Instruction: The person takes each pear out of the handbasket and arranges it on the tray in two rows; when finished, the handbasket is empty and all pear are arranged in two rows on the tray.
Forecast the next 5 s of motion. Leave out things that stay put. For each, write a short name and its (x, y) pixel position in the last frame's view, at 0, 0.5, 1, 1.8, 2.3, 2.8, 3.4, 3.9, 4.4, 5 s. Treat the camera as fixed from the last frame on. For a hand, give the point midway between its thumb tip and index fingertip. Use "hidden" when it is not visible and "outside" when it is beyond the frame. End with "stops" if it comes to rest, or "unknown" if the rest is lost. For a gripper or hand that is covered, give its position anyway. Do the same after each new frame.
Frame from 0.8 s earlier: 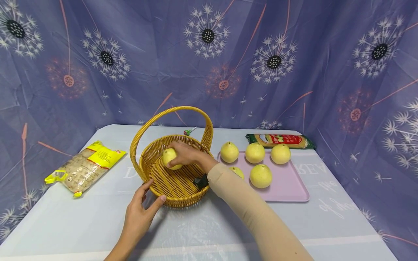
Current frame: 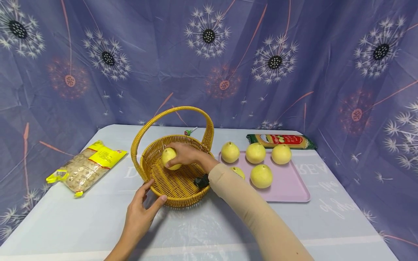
yellow pear: (171, 159) (170, 153) (170, 150) (191, 149) (218, 151) (244, 154) (272, 158) (284, 165) (289, 169) (291, 176)
right hand: (164, 157) (163, 152) (163, 148) (184, 147) (214, 148) (242, 150) (271, 154) (284, 160) (290, 165) (292, 171)

